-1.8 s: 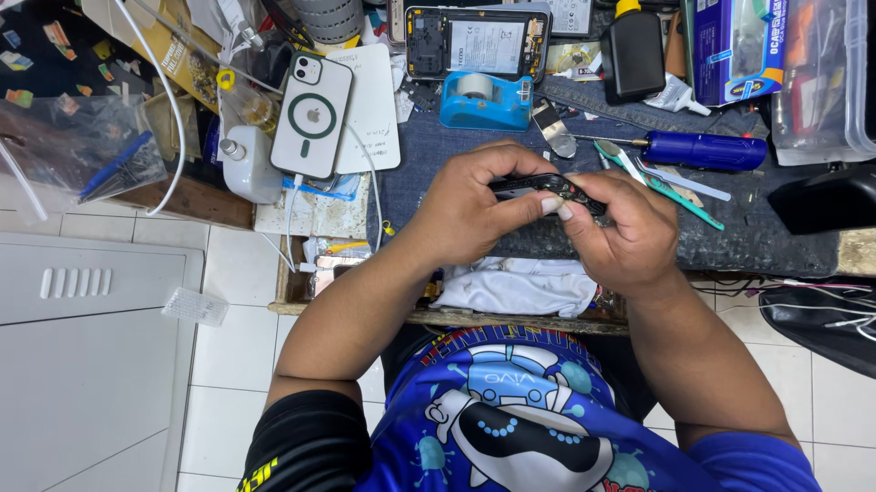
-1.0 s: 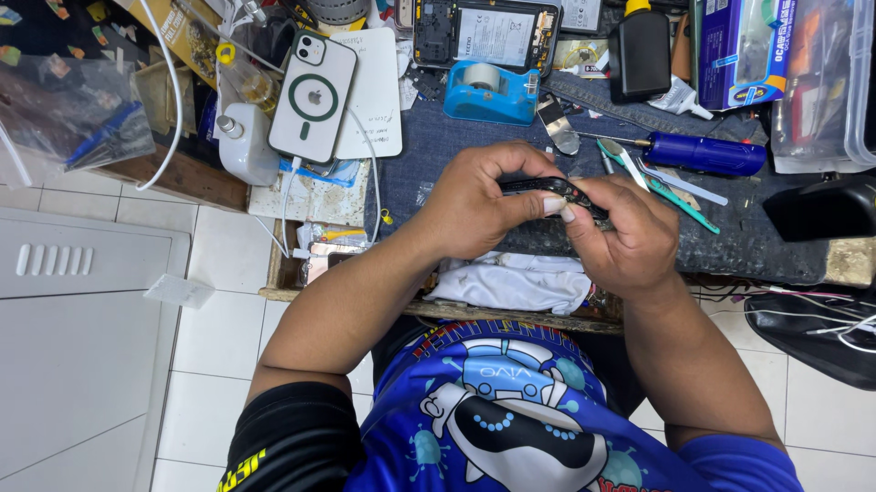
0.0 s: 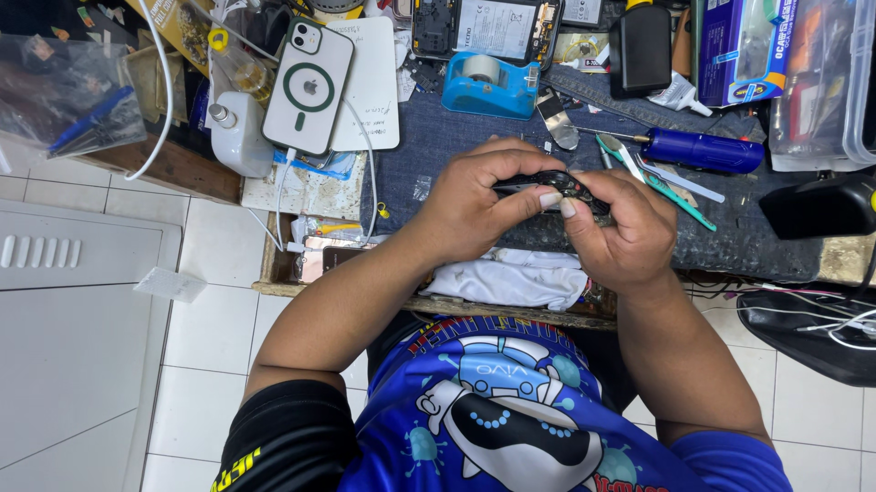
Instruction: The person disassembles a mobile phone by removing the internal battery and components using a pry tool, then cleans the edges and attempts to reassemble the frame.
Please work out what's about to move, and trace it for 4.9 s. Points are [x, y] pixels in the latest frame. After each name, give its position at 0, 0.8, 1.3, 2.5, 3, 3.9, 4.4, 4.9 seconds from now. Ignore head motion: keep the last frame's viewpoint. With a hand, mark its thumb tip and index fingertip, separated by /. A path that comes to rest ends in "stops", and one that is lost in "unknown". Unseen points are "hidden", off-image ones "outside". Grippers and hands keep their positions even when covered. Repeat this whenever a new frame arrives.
black smartphone with exposed internals: [550, 184] [548, 193] [544, 192] [538, 188] [536, 197] [535, 187] [540, 188] [540, 163]
left hand: [551, 198]/[557, 170] [551, 204]/[555, 186] [545, 206]/[549, 179] [533, 203]/[539, 180] [529, 207]/[533, 195] [524, 197]/[541, 167] [526, 195]/[541, 167] [526, 190]/[542, 146]
right hand: [563, 196]/[574, 176] [560, 202]/[573, 182] [556, 201]/[568, 181] [551, 196]/[566, 180] [540, 206]/[553, 185] [538, 189]/[555, 168] [535, 189]/[555, 167] [553, 164]/[563, 137]

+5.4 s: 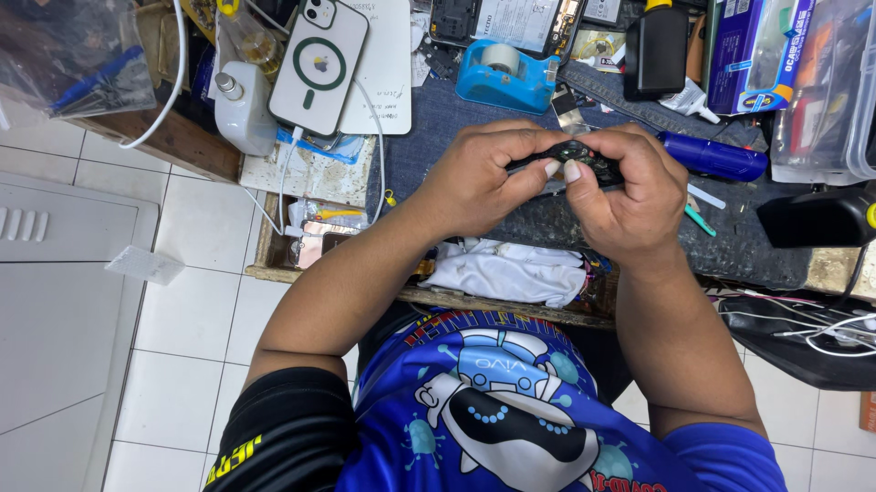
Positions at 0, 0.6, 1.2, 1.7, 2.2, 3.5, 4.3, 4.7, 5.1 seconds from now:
black smartphone with exposed internals: [561, 157] [569, 158] [579, 154] [559, 168] [411, 143] [443, 164] [446, 152] [461, 143] [459, 144]
gray phone battery: [515, 18] [515, 18] [515, 18] [515, 18] [515, 18] [494, 11] [503, 173] [464, 167] [465, 167]
left hand: [553, 168]/[571, 138] [562, 167]/[579, 136] [577, 159]/[586, 141] [475, 203]/[472, 138] [337, 143]/[424, 96] [388, 154]/[465, 123] [390, 131]/[471, 106] [400, 133]/[474, 113] [422, 143]/[480, 125]
right hand: [567, 159]/[586, 142] [580, 164]/[594, 149] [587, 160]/[602, 151] [625, 185]/[619, 158] [509, 254]/[505, 230] [513, 25]/outside [525, 134]/[545, 113] [478, 137]/[490, 115] [471, 137]/[484, 126]

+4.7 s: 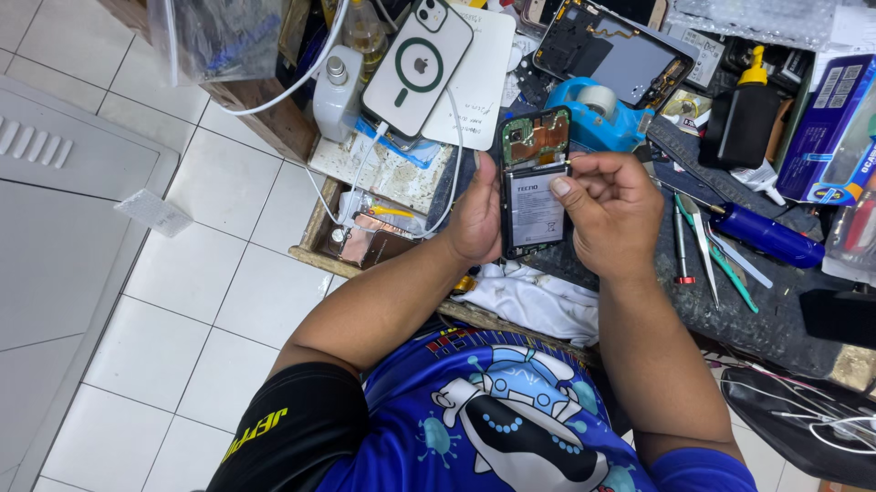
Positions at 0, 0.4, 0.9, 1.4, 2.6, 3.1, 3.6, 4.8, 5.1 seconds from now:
black smartphone with exposed internals: [535, 182] [539, 185] [543, 194] [546, 193] [589, 237] [601, 258] [636, 274] [580, 297] [595, 282]
gray phone battery: [537, 208] [539, 208] [542, 216] [542, 215] hidden hidden hidden hidden [575, 299]
left hand: [479, 156]/[554, 156] [501, 173]/[559, 170] [536, 214]/[563, 189] [535, 216]/[561, 193] [559, 278]/[604, 210] [567, 297]/[612, 227] [606, 326]/[630, 236] [570, 297]/[618, 281] [564, 299]/[611, 276]
right hand: [559, 182]/[577, 165] [556, 182]/[573, 176] [547, 196]/[579, 174] [545, 204]/[584, 168] [577, 255]/[594, 239] [586, 275]/[605, 261] [613, 293]/[639, 280] [593, 308]/[635, 294] [600, 290]/[634, 283]

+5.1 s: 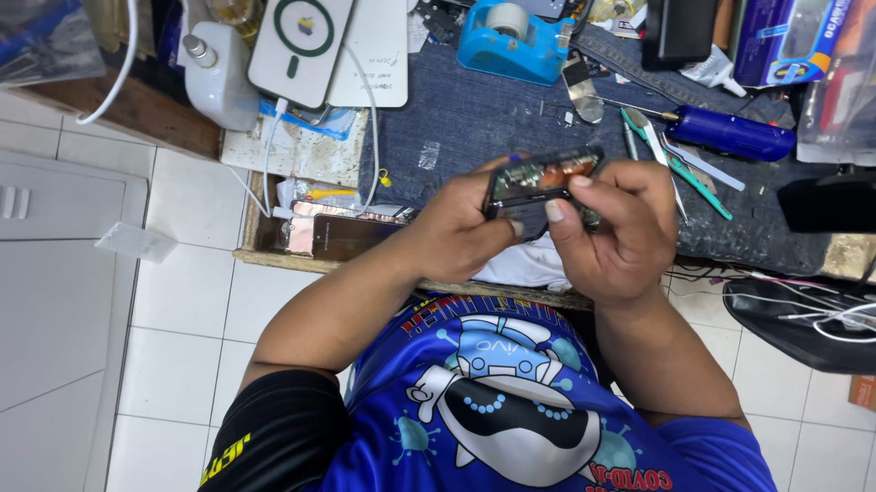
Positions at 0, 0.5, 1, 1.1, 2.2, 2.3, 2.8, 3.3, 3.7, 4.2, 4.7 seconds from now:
black smartphone with exposed internals: [542, 195] [530, 197] [541, 193] [544, 194] [563, 204] [562, 204] [566, 197] [547, 162] [541, 125] [513, 99] [512, 102]
gray phone battery: [527, 220] [522, 223] [536, 234] [538, 235] hidden hidden hidden [549, 201] hidden hidden hidden
left hand: [515, 223]/[558, 184] [518, 224]/[546, 196] [547, 207]/[565, 181] [551, 210]/[568, 182] [559, 234]/[582, 195] [560, 235]/[583, 194] [563, 231]/[583, 198] [552, 182]/[577, 157] [535, 142]/[534, 64] [517, 132]/[511, 57] [517, 146]/[516, 26]
right hand: [551, 203]/[581, 186] [552, 203]/[564, 187] [556, 209]/[571, 196] [555, 210]/[573, 197] [562, 225]/[583, 205] [560, 226]/[583, 205] [566, 215]/[580, 193] [531, 223]/[580, 167] [544, 200]/[564, 120] [527, 160]/[542, 134] [517, 162]/[537, 137]

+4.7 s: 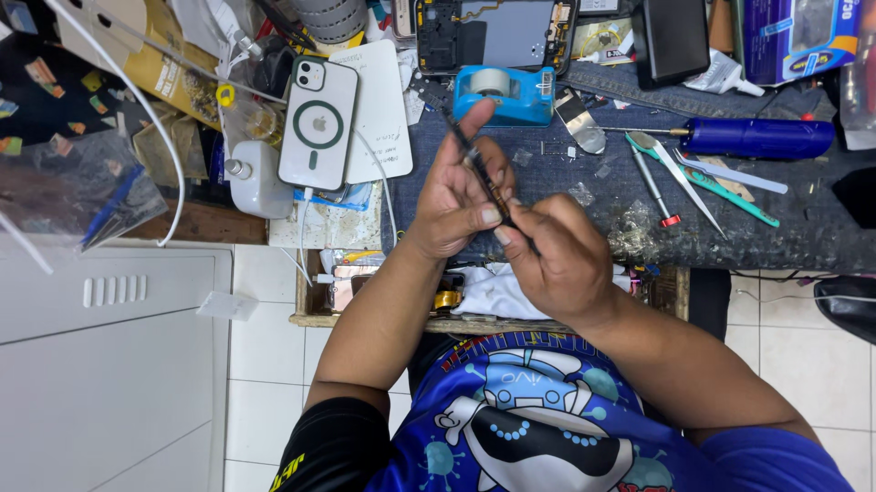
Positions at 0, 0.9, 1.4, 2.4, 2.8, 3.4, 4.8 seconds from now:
black smartphone with exposed internals: [486, 178] [497, 186] [498, 190] [500, 194] [499, 195] [500, 195] [504, 175]
left hand: [495, 216]/[484, 107] [502, 225]/[499, 116] [504, 232]/[503, 124] [503, 236]/[507, 126] [500, 237]/[507, 134] [500, 237]/[505, 134] [515, 222]/[512, 115]
right hand: [498, 229]/[511, 207] [513, 226]/[518, 215] [513, 231]/[519, 225] [514, 233]/[520, 229] [514, 234]/[520, 230] [514, 235]/[520, 232] [540, 227]/[542, 215]

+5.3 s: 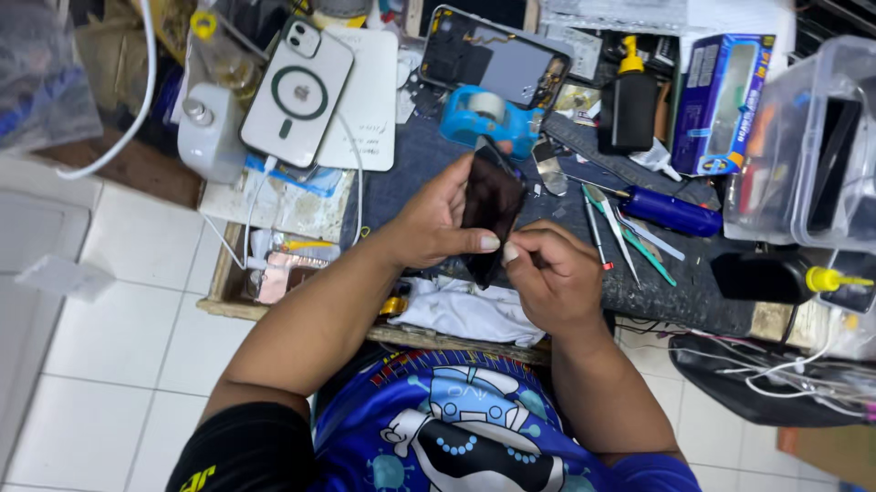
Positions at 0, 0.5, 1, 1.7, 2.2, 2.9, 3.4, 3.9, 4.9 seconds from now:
black smartphone with exposed internals: [493, 208] [488, 200] [496, 202] [501, 207] [507, 208] [523, 202] [511, 206] [545, 179] [618, 217]
left hand: [491, 246]/[502, 150] [494, 240]/[496, 148] [500, 238]/[501, 141] [504, 246]/[506, 148] [508, 243]/[512, 147] [521, 246]/[522, 139] [504, 249]/[506, 148] [579, 227]/[566, 134] [613, 249]/[635, 213]
right hand: [508, 247]/[510, 245] [507, 241]/[514, 234] [513, 239]/[517, 237] [512, 246]/[519, 244] [517, 245]/[522, 245] [542, 244]/[540, 248] [526, 246]/[524, 248] [537, 245]/[554, 218] outside

